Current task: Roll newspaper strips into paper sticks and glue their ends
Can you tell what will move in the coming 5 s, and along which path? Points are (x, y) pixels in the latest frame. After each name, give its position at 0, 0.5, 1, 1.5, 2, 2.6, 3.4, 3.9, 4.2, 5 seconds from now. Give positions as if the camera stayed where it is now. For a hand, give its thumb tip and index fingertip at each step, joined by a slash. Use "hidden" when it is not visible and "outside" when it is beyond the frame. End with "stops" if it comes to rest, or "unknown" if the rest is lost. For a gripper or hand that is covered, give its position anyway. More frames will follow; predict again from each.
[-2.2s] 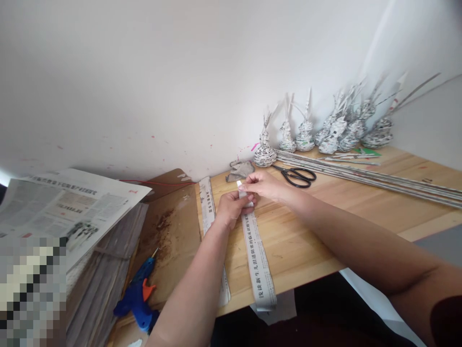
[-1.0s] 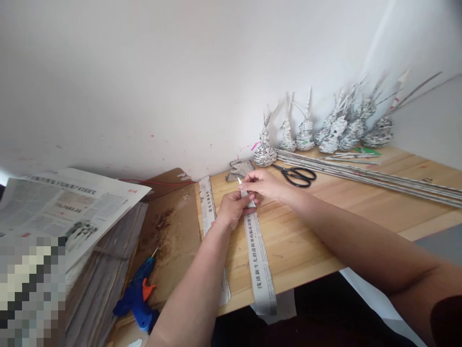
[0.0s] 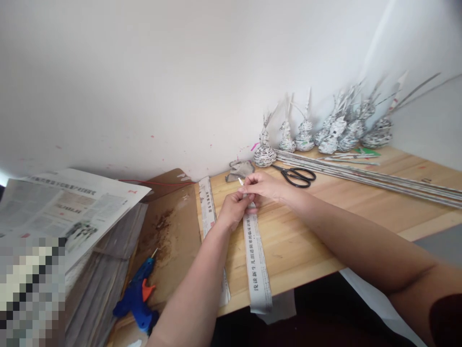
grey cloth: (239, 171) (239, 171) (239, 171) (239, 171) (239, 171) (239, 171) (239, 171) (239, 171) (239, 171) (230, 167)
left hand: (258, 196)/(258, 197) (264, 203)/(264, 202) (255, 195)/(253, 198) (255, 194)/(254, 196) (256, 194)/(257, 195) (262, 206)/(258, 204) (251, 191)/(251, 192) (250, 190)/(249, 190) (247, 188)/(245, 189) (240, 186)/(241, 186)
right hand: (239, 190)/(246, 190) (245, 171)/(247, 179) (239, 185)/(242, 190) (241, 182)/(240, 185) (240, 188)/(246, 188) (241, 186)/(247, 188) (242, 186)/(244, 188) (242, 182)/(242, 185) (245, 170)/(249, 182) (233, 166)/(238, 169)

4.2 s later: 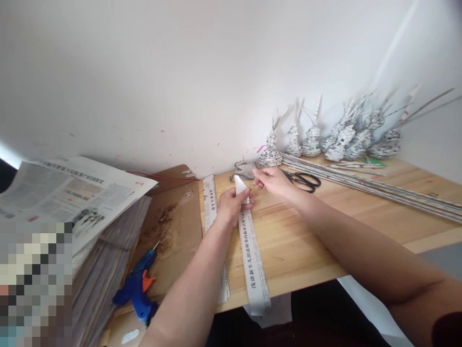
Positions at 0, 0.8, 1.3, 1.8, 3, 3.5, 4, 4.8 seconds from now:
grey cloth: (245, 170) (235, 167) (235, 170) (239, 171) stops
left hand: (252, 188)/(250, 190) (245, 185)/(246, 186) (246, 186)/(247, 187) (254, 190)/(253, 191) (260, 193)/(262, 195) (261, 195)/(261, 192) (264, 196)/(263, 194) (264, 198)/(263, 199)
right hand: (252, 171)/(254, 183) (238, 166)/(243, 169) (240, 172)/(242, 167) (249, 181)/(248, 183) (252, 185)/(254, 190) (250, 187)/(257, 189) (249, 187)/(258, 191) (248, 192)/(255, 192)

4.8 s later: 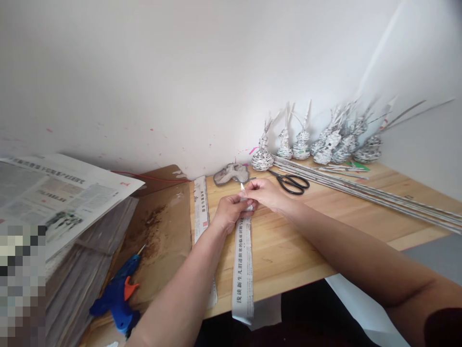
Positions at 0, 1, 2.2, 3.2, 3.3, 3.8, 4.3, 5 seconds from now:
left hand: (254, 200)/(254, 201) (256, 200)/(254, 199) (258, 200)/(260, 202) (262, 199)/(266, 204) (261, 199)/(266, 205) (262, 199)/(265, 208) stops
right hand: (239, 194)/(246, 194) (241, 191)/(245, 193) (241, 194)/(244, 197) (241, 192)/(248, 191) (242, 190)/(248, 191) (245, 186)/(250, 189) stops

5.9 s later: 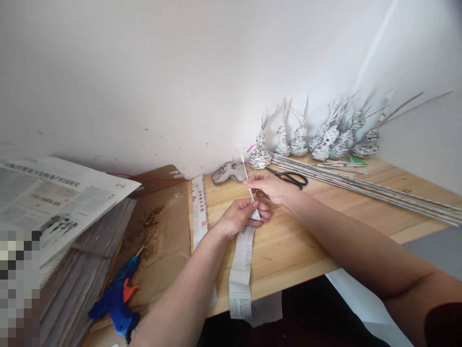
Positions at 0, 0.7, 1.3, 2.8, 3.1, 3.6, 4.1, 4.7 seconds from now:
newspaper strip: (245, 241) (244, 241) (244, 238) (241, 229) (248, 237) (250, 240) (245, 228) (242, 229)
left hand: (260, 201)/(266, 209) (261, 201)/(266, 209) (250, 193)/(258, 199) (227, 184)/(235, 184) (250, 195)/(260, 200) (262, 205)/(270, 210) (244, 190)/(253, 191) (239, 187)/(248, 189)
right hand: (244, 183)/(248, 187) (244, 187)/(247, 189) (245, 183)/(241, 190) (242, 191)/(243, 194) (244, 183)/(236, 191) (244, 184)/(249, 187) unknown

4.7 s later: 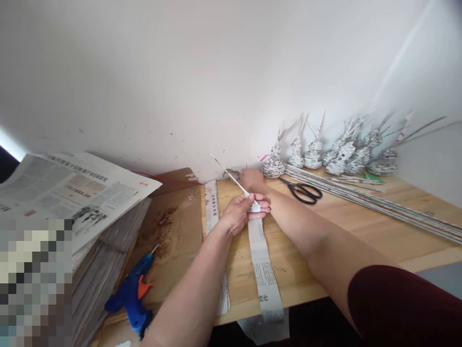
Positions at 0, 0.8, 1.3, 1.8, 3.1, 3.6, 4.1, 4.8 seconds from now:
newspaper strip: (257, 236) (256, 241) (266, 226) (264, 224) (255, 229) (256, 228) (261, 226) (261, 240)
grey cloth: (234, 175) (242, 182) (254, 178) (254, 178) (249, 179) (248, 185) (251, 165) (259, 180)
left hand: (256, 194)/(264, 197) (263, 201)/(269, 210) (251, 190)/(246, 174) (252, 170)/(246, 183) (254, 186)/(242, 170) (249, 195)/(243, 179) (247, 163)/(239, 166) (263, 203)/(261, 200)
right hand: (236, 175)/(242, 180) (256, 186)/(254, 193) (268, 176)/(263, 181) (267, 177)/(263, 183) (260, 185)/(258, 191) (260, 183)/(258, 190) (264, 181)/(259, 186) (255, 195)/(251, 200)

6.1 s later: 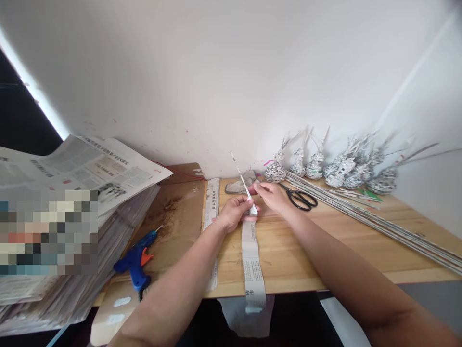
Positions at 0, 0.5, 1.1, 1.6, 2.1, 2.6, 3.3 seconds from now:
left hand: (255, 201)/(255, 202) (257, 202)/(256, 204) (262, 209)/(261, 212) (264, 211)/(263, 214) (267, 212)/(266, 216) stops
right hand: (255, 185)/(250, 189) (254, 186)/(250, 189) (253, 192)/(248, 194) (253, 190)/(252, 194) (254, 191)/(253, 196) (254, 196)/(255, 200) (255, 197)/(254, 201)

